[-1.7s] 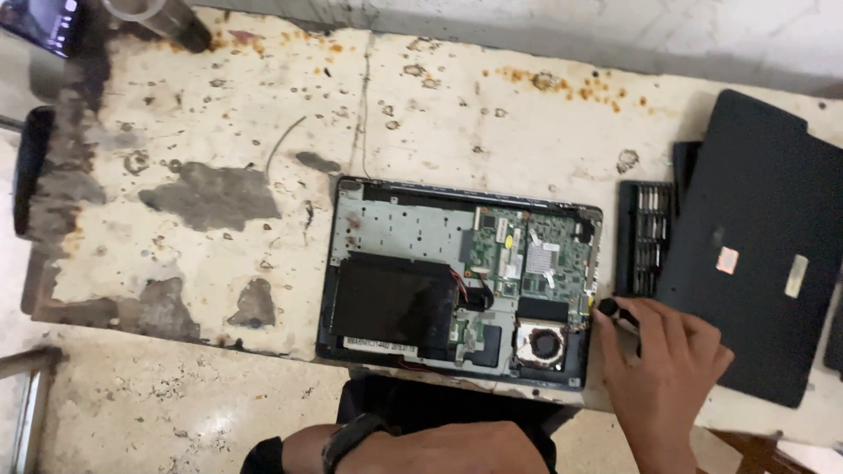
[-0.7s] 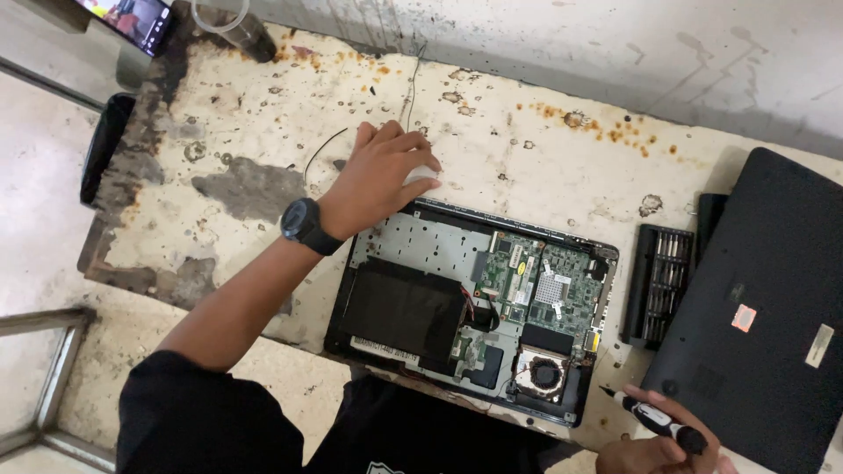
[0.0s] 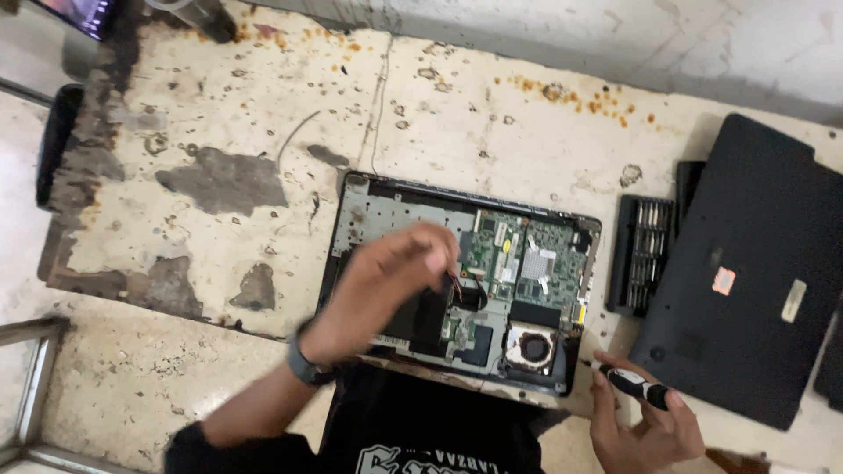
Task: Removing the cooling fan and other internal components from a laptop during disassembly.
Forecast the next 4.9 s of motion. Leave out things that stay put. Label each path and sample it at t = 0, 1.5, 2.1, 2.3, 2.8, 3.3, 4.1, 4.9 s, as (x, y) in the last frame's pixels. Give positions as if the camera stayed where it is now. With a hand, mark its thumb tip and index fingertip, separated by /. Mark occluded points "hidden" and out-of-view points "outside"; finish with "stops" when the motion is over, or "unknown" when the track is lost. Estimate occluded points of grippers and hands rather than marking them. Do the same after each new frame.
black and white screwdriver: (635, 386) (653, 406) (707, 436) (695, 396) (652, 373) (626, 365) (621, 371) (607, 410)
left hand: (444, 255)/(452, 258) (544, 335)/(562, 343) (540, 333)/(564, 319) (556, 409)/(574, 383) (539, 417)/(569, 372) stops
right hand: (596, 373)/(672, 393) (596, 389)/(732, 448) (666, 402)/outside (668, 378)/(771, 433) (630, 359)/(705, 392) (610, 366)/(665, 383) (608, 362)/(655, 387) (591, 407)/(635, 454)

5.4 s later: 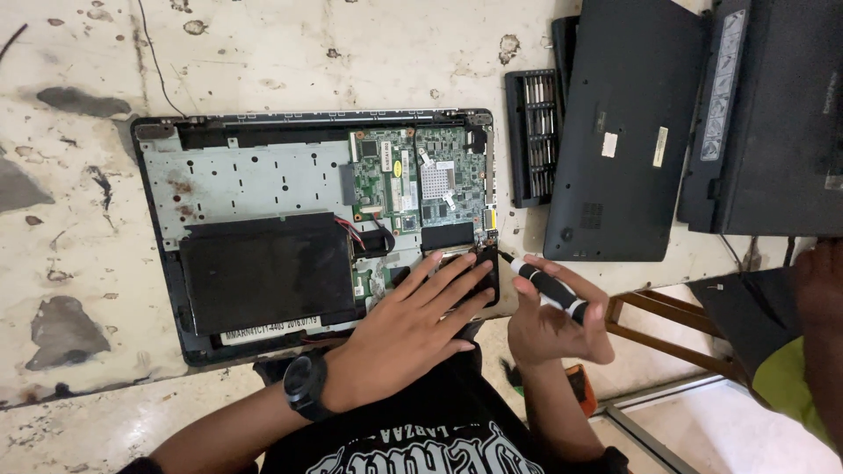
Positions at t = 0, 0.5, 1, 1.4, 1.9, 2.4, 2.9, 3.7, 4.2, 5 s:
black and white screwdriver: (551, 288) (545, 277) (551, 283) (558, 295) (556, 273) (533, 257) (538, 251) stops
right hand: (518, 284)/(593, 312) (526, 272)/(577, 296) (524, 275)/(597, 298) (515, 298)/(591, 323) (539, 266)/(588, 289) (525, 264)/(554, 254) (517, 259)/(566, 245) (525, 261)/(573, 247) (526, 263)/(582, 249) (527, 270)/(580, 256)

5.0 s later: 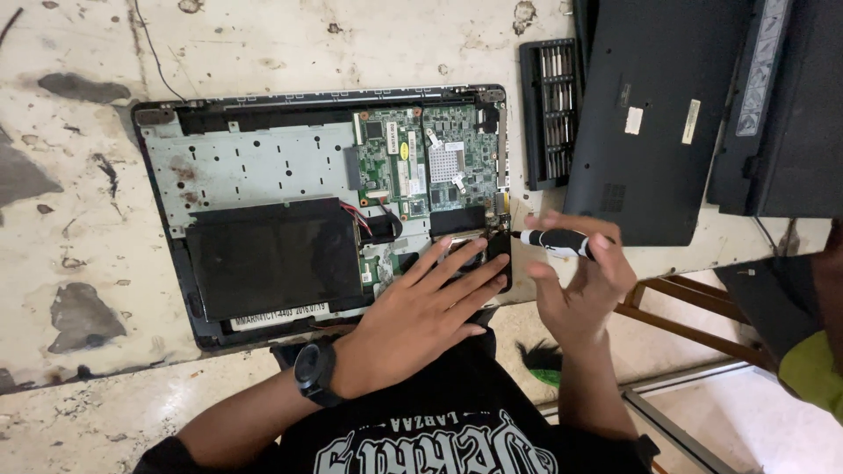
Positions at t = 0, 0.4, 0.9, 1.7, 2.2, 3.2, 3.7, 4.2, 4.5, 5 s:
black and white screwdriver: (557, 240) (554, 245) (559, 241) (560, 249) (549, 251) (608, 270) (572, 244) (602, 264) (609, 277) (611, 273)
left hand: (487, 333)/(506, 277) (487, 332)/(505, 277) (486, 332)/(506, 277) (485, 332)/(506, 276) (485, 332)/(504, 278) (226, 103)/(229, 82) (234, 42)/(220, 52) (351, 203)/(370, 198) (452, 239)/(472, 247) (476, 254)/(495, 265)
right hand: (540, 255)/(597, 241) (535, 247)/(593, 244) (535, 243)/(600, 241) (542, 254)/(598, 249) (543, 248)/(583, 256) (586, 260)/(636, 258) (549, 271)/(539, 249) (589, 263)/(593, 244) (703, 290)/(575, 278) (576, 258)/(709, 295)

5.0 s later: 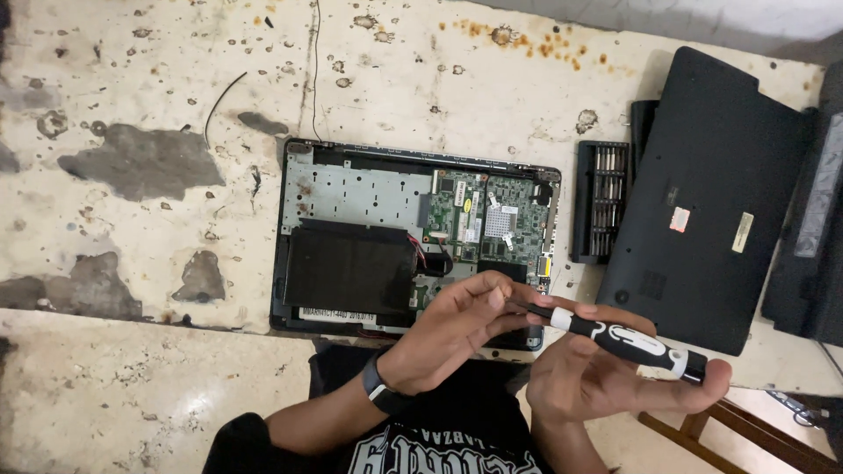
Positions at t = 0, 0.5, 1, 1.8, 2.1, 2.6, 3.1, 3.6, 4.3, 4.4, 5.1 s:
black and white screwdriver: (624, 342) (623, 346) (597, 347) (483, 338) (390, 341) (368, 343) (367, 357) (379, 354) (410, 357) (408, 357) (331, 363)
left hand: (503, 294)/(518, 307) (506, 293)/(522, 301) (502, 279)/(525, 287) (342, 315)/(348, 284) (330, 318)/(333, 285) (329, 318)/(329, 284) stops
right hand: (596, 325)/(710, 377) (590, 332)/(708, 384) (561, 328)/(665, 386) (462, 336)/(523, 331) (384, 340)/(408, 337) (368, 339)/(375, 346) (374, 342)/(369, 377) (385, 341)/(389, 367) (400, 344)/(387, 339) (413, 352)/(389, 343) (359, 355)/(307, 387)

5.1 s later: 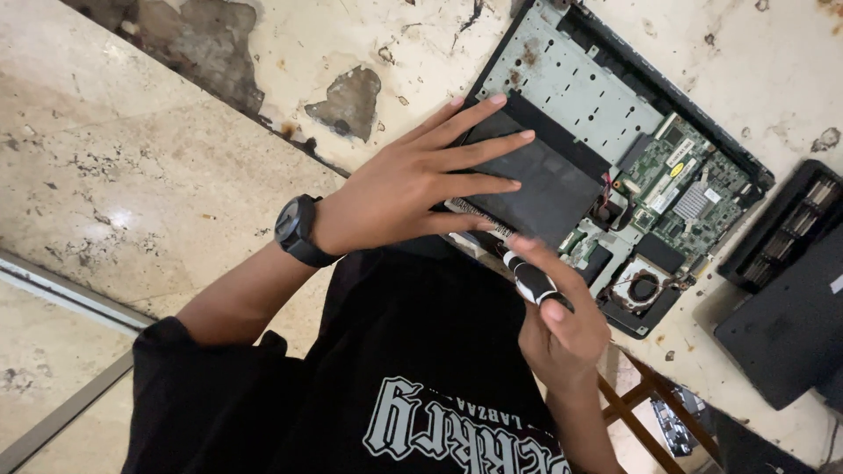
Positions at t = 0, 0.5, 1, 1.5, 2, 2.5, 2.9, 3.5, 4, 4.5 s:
black and white screwdriver: (531, 278) (533, 275) (542, 275) (549, 278) (550, 282) (536, 275) (535, 271) (542, 267) (564, 274) (745, 368)
left hand: (491, 224)/(521, 185) (490, 224)/(519, 186) (493, 224)/(521, 187) (491, 224)/(520, 186) (495, 225)/(534, 186) (492, 223)/(526, 185) (491, 222)/(521, 185) (493, 221)/(520, 185) (495, 226)/(533, 184) (477, 175)/(472, 164)
right hand: (527, 278)/(554, 301) (532, 270)/(571, 293) (531, 268)/(582, 292) (524, 264)/(591, 295) (527, 272)/(586, 297) (545, 278)/(567, 292) (542, 275)/(562, 282) (537, 267)/(562, 279) (545, 275)/(599, 276) (735, 370)/(730, 347)

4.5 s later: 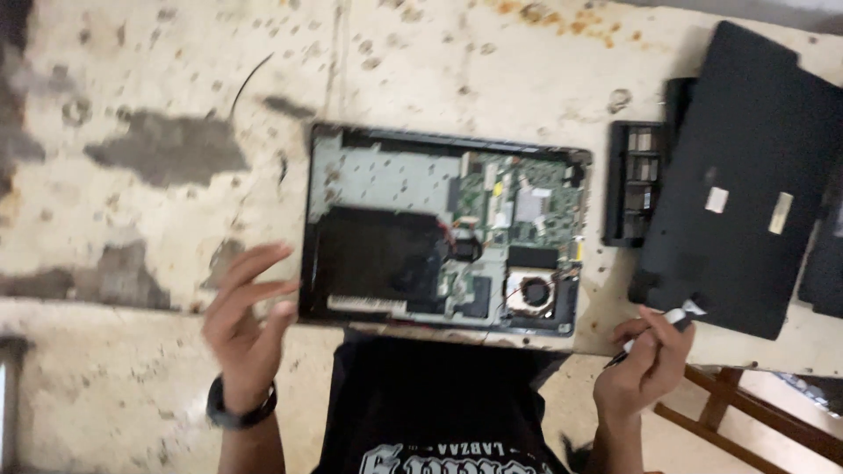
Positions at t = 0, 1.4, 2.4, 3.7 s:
black and white screwdriver: (659, 328) (652, 316) (617, 308) (626, 263)
open laptop with exposed internals: (444, 232) (444, 232) (447, 227) (442, 195)
long thin black wire: (342, 59) (342, 59) (342, 59) (314, 23)
left hand: (285, 297)/(293, 286) (199, 255)/(204, 266) (327, 309)/(304, 255) outside/(333, 9)
right hand: (650, 334)/(637, 313) (631, 328)/(610, 307) (552, 344)/(578, 290) (597, 291)/(588, 240)

